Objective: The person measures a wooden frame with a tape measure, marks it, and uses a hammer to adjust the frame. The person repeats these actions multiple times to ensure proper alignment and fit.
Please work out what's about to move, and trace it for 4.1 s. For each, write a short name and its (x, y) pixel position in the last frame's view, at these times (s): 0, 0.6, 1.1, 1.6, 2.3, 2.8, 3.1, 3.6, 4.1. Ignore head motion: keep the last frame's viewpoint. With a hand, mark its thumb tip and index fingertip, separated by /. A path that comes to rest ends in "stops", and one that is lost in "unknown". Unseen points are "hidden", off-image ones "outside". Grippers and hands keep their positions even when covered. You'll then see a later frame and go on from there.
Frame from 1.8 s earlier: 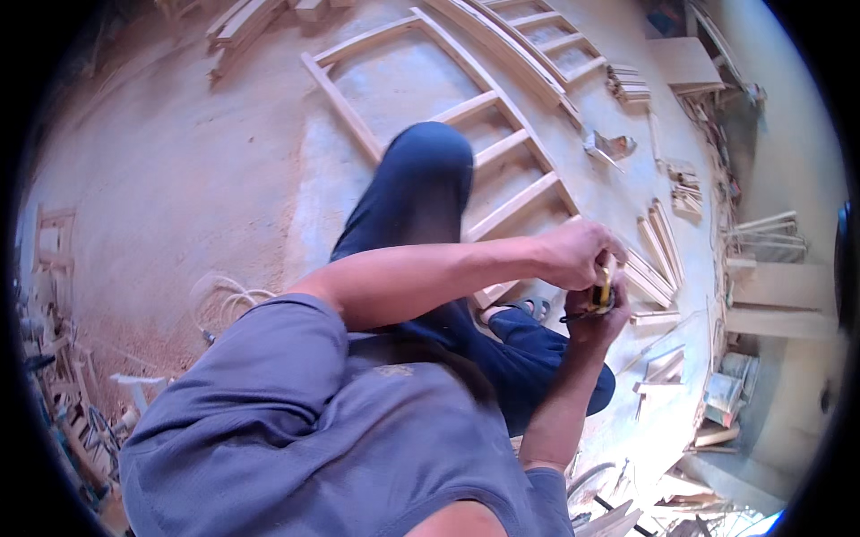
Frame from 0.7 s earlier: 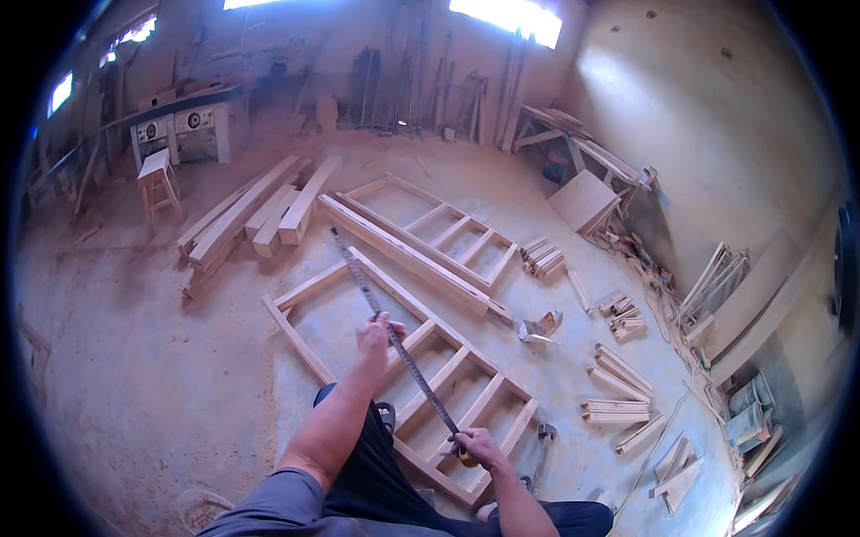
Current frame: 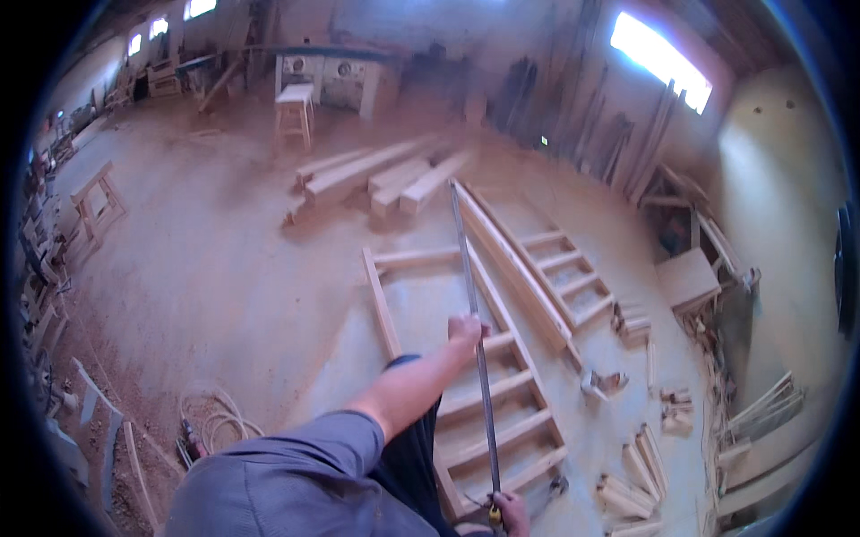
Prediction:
yellow tape measure: (496, 513) (482, 493) (469, 463) (457, 435) (455, 439) (445, 523) (423, 536) (429, 531) (432, 530)
left hand: (475, 316)/(483, 321) (547, 345)/(558, 311) (551, 377)/(570, 352) (549, 387)/(570, 359) (545, 397)/(568, 372) (469, 509)/(475, 511) (452, 505)/(463, 511) (460, 503)/(472, 511) (465, 502)/(476, 512)
right hand: (494, 494)/(490, 494) (483, 475)/(477, 476) (469, 431)/(465, 432) (460, 419)/(456, 419) (460, 429)/(456, 433) (450, 506)/(444, 511) (436, 521)/(432, 527) (442, 518)/(439, 521) (442, 519)/(439, 520)

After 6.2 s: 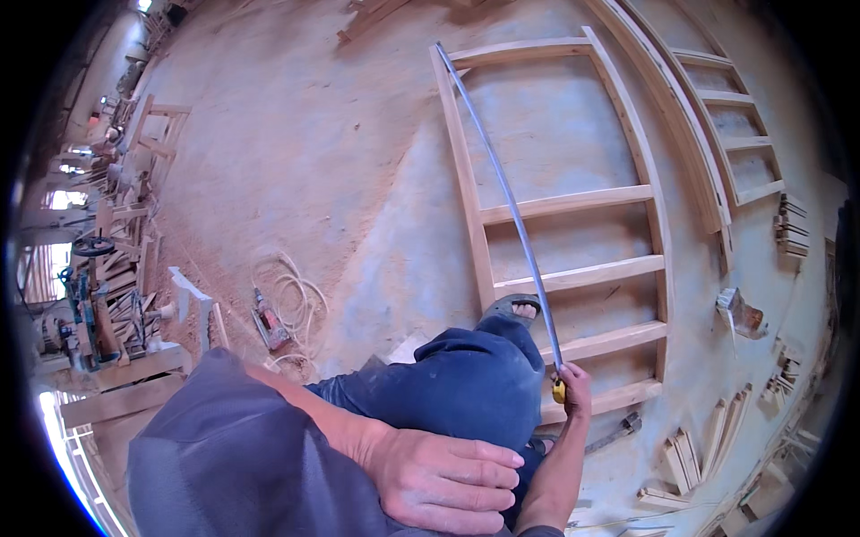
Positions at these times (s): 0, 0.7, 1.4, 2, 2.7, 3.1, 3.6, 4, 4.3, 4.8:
yellow tape measure: (559, 389) (573, 380) (572, 379) (644, 440) (674, 409) stops
left hand: (474, 525)/(491, 514) (513, 512)/(533, 500) (516, 514)/(530, 506) (545, 476)/(566, 476) (568, 395)/(583, 386) (559, 407)/(571, 392) (568, 363)/(579, 326) (585, 335)/(603, 305) stops
right hand: (562, 365)/(557, 367) (572, 357)/(566, 358) (567, 353)/(561, 356) (639, 430)/(637, 429) (669, 397)/(668, 398) stops

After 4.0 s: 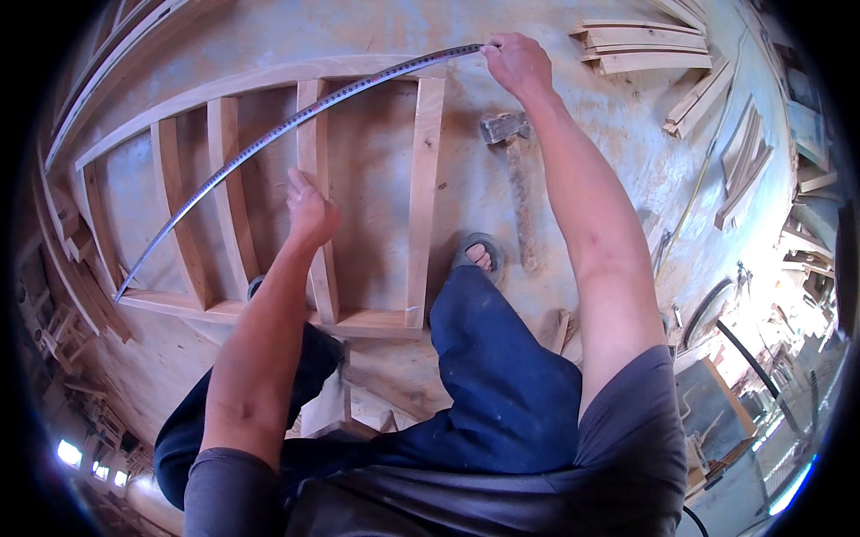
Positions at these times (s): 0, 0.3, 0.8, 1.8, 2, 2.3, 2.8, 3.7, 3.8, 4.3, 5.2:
yellow tape measure: (490, 52) (491, 50) (489, 50) (441, 252) (437, 345) (420, 376) (516, 304) (516, 304) (516, 304) (516, 304) (518, 286)
wooden-handled hammer: (516, 177) (516, 177) (516, 177) (516, 177) (516, 177) (516, 177) (530, 229) (434, 363) (441, 364) (444, 359) (446, 345)
left hand: (327, 200)/(291, 171) (319, 205)/(289, 170) (320, 205)/(288, 169) (298, 242)/(295, 205) (261, 305)/(261, 266) (300, 302)/(298, 244) (336, 236)/(309, 199) (341, 256)/(300, 232) (337, 257)/(300, 234) (337, 260)/(301, 236) (197, 211)/(188, 174)
right hand: (487, 49)/(489, 50) (487, 48)/(489, 48) (487, 48)/(488, 48) (409, 223)/(418, 220) (418, 269)/(427, 270) (419, 314)/(420, 313) (524, 226)/(548, 211) (424, 378)/(430, 374) (433, 379)/(439, 376) (434, 382)/(439, 378) (506, 273)/(535, 255)

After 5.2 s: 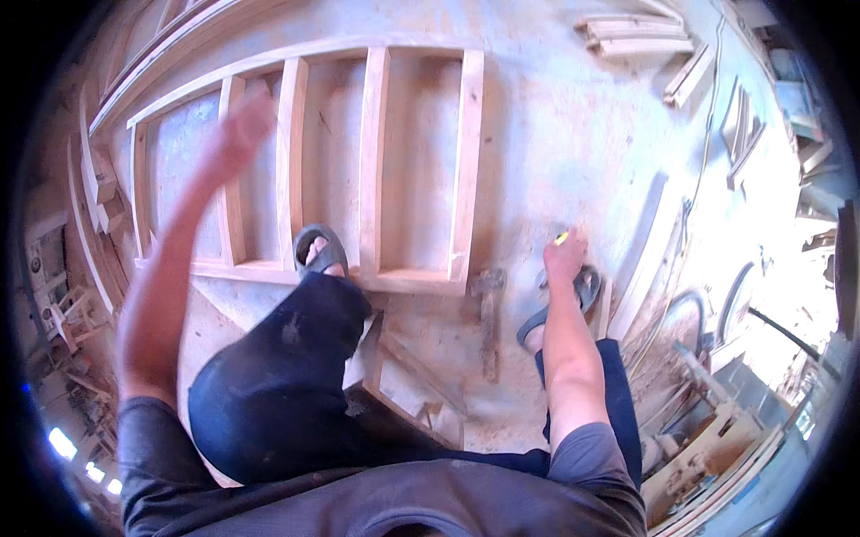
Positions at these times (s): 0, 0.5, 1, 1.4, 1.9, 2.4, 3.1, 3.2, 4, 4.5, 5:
yellow tape measure: (562, 239) (389, 222) (446, 314) (432, 276) (481, 286) (393, 226) (442, 244) (448, 252) (486, 328) (487, 315) (487, 313)
left hand: (273, 124)/(270, 98) (391, 237)/(399, 224) (306, 197)/(305, 164) (256, 180)/(267, 176) (217, 156)/(225, 153) (253, 157)/(257, 151) (370, 276)/(371, 263) (379, 284)/(383, 270) (354, 286)/(362, 273) (351, 278)/(362, 269) (351, 276)/(361, 267)
right hand: (546, 243)/(572, 225) (392, 252)/(403, 225) (507, 317)/(504, 306) (477, 263)/(482, 264) (525, 267)/(533, 271) (415, 222)/(423, 228) (456, 236)/(466, 244) (462, 245)/(472, 252) (484, 311)/(487, 316) (488, 301)/(490, 307) (489, 302)/(489, 305)

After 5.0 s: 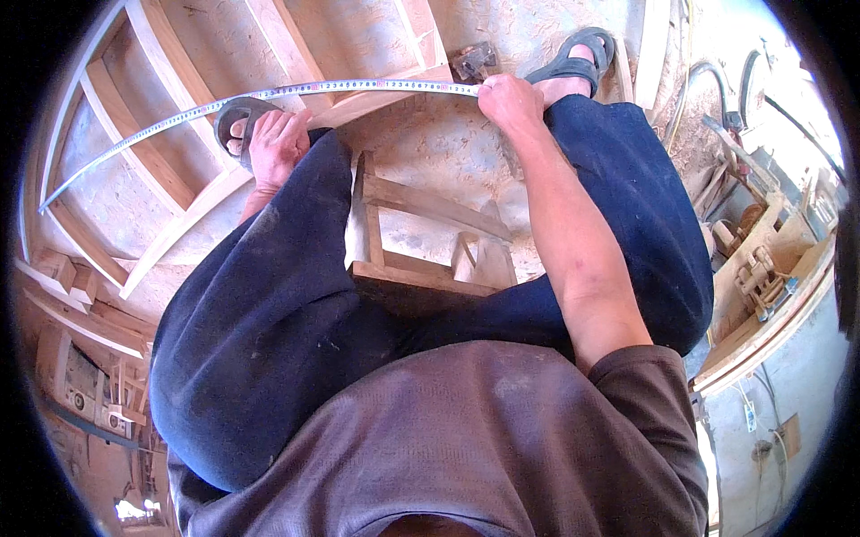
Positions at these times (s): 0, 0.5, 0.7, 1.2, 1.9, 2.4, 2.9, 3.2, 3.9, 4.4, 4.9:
yellow tape measure: (490, 95) (490, 94) (495, 96) (403, 14) (289, 38) outside outside outside outside hidden hidden
left hand: (301, 129)/(307, 111) (299, 129)/(306, 111) (315, 134)/(317, 119) (318, 135)/(316, 119) (196, 124)/(208, 112) (148, 218)/(151, 203) (147, 201)/(149, 189) (146, 202)/(150, 191) (126, 105)/(140, 103) outside outside
right hand: (486, 90)/(488, 94) (484, 85)/(488, 92) (493, 94)/(497, 98) (384, 14)/(402, 19) (283, 41)/(304, 34) outside outside outside outside unknown

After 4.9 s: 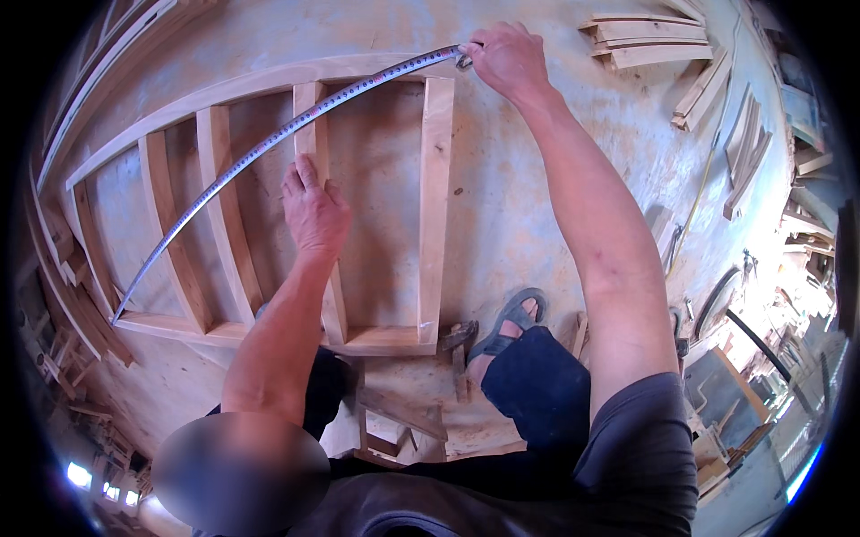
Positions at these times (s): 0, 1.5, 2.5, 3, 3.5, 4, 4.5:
yellow tape measure: (473, 54) (435, 168) (525, 287) (525, 287) hidden hidden hidden
left hand: (330, 184)/(302, 155) (326, 186)/(297, 156) (332, 239)/(312, 208) (402, 329)/(427, 284) (396, 336)/(445, 298) (391, 326)/(441, 295) (388, 328)/(437, 294)
right hand: (467, 47)/(476, 48) (423, 172)/(427, 169) (510, 304)/(529, 296) (433, 365)/(433, 361) (438, 351)/(439, 344) stops

